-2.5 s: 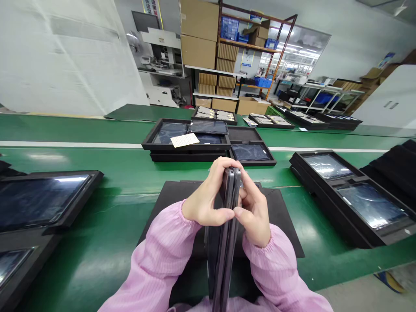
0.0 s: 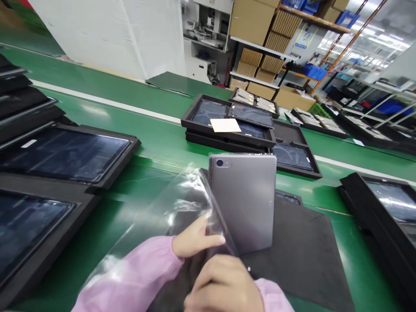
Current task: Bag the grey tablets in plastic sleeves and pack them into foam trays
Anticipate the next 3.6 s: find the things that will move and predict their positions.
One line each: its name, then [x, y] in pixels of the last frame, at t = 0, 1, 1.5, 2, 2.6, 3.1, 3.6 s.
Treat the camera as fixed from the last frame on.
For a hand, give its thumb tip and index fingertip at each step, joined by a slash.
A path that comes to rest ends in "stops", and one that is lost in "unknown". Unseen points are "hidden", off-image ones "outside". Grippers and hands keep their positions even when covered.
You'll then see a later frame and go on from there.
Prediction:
grey tablet in clear film: [243, 202] [310, 228] [305, 249] [301, 226] [297, 230] stops
grey tablet in clear film: hidden [224, 208] [223, 209] [223, 209] [230, 210] [231, 207] [234, 209]
left hand: [227, 239]/[228, 223] [224, 222]/[215, 212] unknown
right hand: outside [366, 269]/[347, 255] [277, 271]/[272, 260] [274, 267]/[275, 244] [261, 213]/[264, 213] [192, 274]/[192, 286] unknown

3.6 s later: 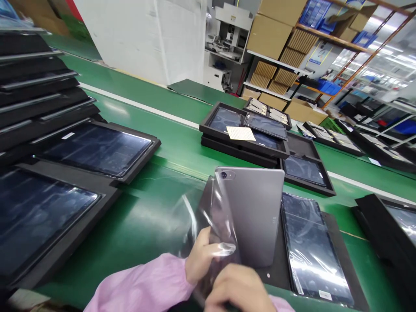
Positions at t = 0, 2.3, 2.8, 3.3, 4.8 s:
grey tablet in clear film: [313, 247] [375, 260] outside outside outside
grey tablet in clear film: [248, 217] [286, 198] outside outside outside
black foam tray: [273, 249] [315, 225] outside outside outside

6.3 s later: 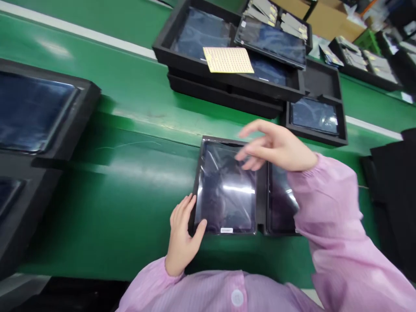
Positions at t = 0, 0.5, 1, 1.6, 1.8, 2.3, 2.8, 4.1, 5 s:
grey tablet in clear film: [228, 188] [228, 188] [228, 188] [228, 188] [228, 188] [228, 188] [228, 188] [228, 188] [245, 182]
grey tablet in clear film: [283, 198] [283, 198] [283, 198] [283, 198] [283, 198] [283, 198] [283, 198] [297, 197] [227, 188]
left hand: [199, 217]/[196, 196] [200, 216]/[193, 196] [255, 213]/[256, 193] [272, 219]/[262, 191] [272, 219]/[262, 191] [271, 219]/[263, 191] [270, 219]/[265, 189] [290, 225]/[270, 192] [216, 185]/[204, 168]
right hand: [240, 151]/[241, 140] [251, 126]/[247, 113] [299, 157]/[298, 155] [301, 160]/[298, 156] [300, 159]/[298, 154] [320, 196]/[316, 200] outside [315, 207]/[312, 201] [243, 194]/[254, 190]

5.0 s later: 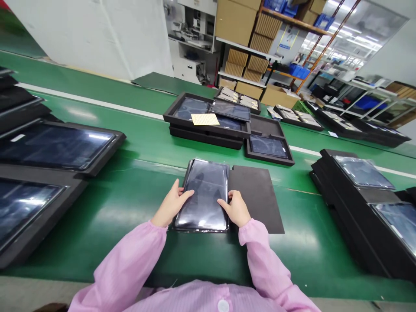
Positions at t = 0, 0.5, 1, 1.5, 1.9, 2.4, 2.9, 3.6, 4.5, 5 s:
grey tablet in clear film: [212, 183] [218, 176] [228, 174] [244, 173] [246, 176] [247, 175] [249, 179] [249, 180] [249, 178] [247, 185]
grey tablet in clear film: [204, 196] [220, 182] [226, 182] [236, 173] [239, 176] [239, 175] [240, 178] [241, 179] [241, 178] [239, 185]
left hand: [193, 188]/[187, 181] [205, 188]/[199, 187] [194, 176]/[197, 175] [236, 129]/[240, 146] [243, 131]/[247, 147] [244, 131]/[247, 147] [243, 135]/[249, 150] [244, 135]/[248, 151] [244, 134]/[246, 151] [246, 139]/[249, 156]
right hand: [217, 200]/[226, 197] [231, 175]/[231, 177] [250, 173]/[239, 175] [226, 197]/[241, 163] [246, 189]/[249, 165] [247, 191]/[251, 164] [239, 202]/[247, 170] [245, 198]/[248, 169] [241, 199]/[246, 172] [238, 206]/[246, 179]

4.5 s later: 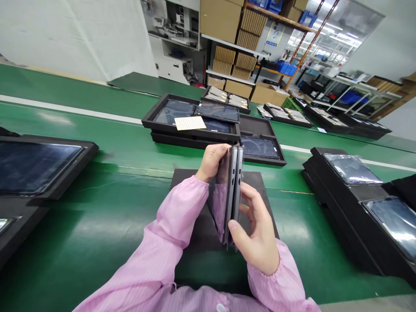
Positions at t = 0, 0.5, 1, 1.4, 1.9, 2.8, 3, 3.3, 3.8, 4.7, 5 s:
grey tablet in clear film: [236, 195] [233, 204] [232, 220] [234, 225] [224, 204] [219, 191] [219, 192] [220, 192] [224, 197] [222, 195] [218, 191]
grey tablet in clear film: [227, 195] [224, 204] [222, 220] [224, 225] [216, 205] [214, 191] [214, 192] [215, 193] [218, 197] [216, 195] [213, 191]
left hand: [226, 144]/[234, 159] [229, 150]/[236, 165] [230, 162]/[235, 176] [231, 170]/[238, 180] [214, 143]/[217, 160] [215, 132]/[217, 151] [216, 131]/[216, 151] [218, 131]/[217, 151] [224, 129]/[224, 149] [222, 130]/[219, 151] [219, 131]/[215, 151]
right hand: [228, 220]/[232, 188] [225, 230]/[232, 198] [226, 243]/[231, 214] [223, 232]/[234, 226] [205, 259]/[222, 254] [215, 232]/[226, 238] [220, 229]/[228, 238] [224, 229]/[229, 240] [225, 242]/[228, 253] [215, 207]/[230, 221] [216, 193]/[226, 213]

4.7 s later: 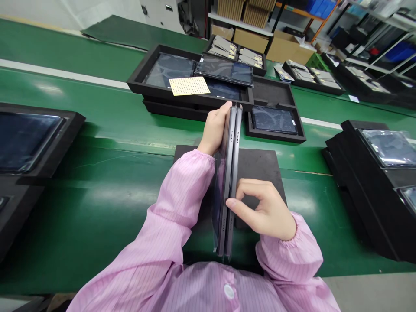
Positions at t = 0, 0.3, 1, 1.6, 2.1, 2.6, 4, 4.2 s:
grey tablet in clear film: [233, 180] [228, 175] [229, 174] [236, 191] [248, 209] [248, 220] [248, 148] [219, 187]
grey tablet in clear film: [226, 180] [221, 175] [223, 174] [228, 191] [238, 208] [238, 219] [239, 155] [209, 187]
left hand: [235, 91]/[229, 123] [229, 93]/[223, 124] [230, 96]/[225, 123] [244, 91]/[238, 125] [275, 92]/[256, 142] [291, 104]/[259, 149] unknown
right hand: [226, 197]/[244, 214] [226, 179]/[238, 203] [229, 178]/[239, 201] [232, 215]/[248, 229] [239, 216]/[257, 233] [239, 219]/[254, 239] [230, 191]/[229, 179] [203, 239]/[215, 167]

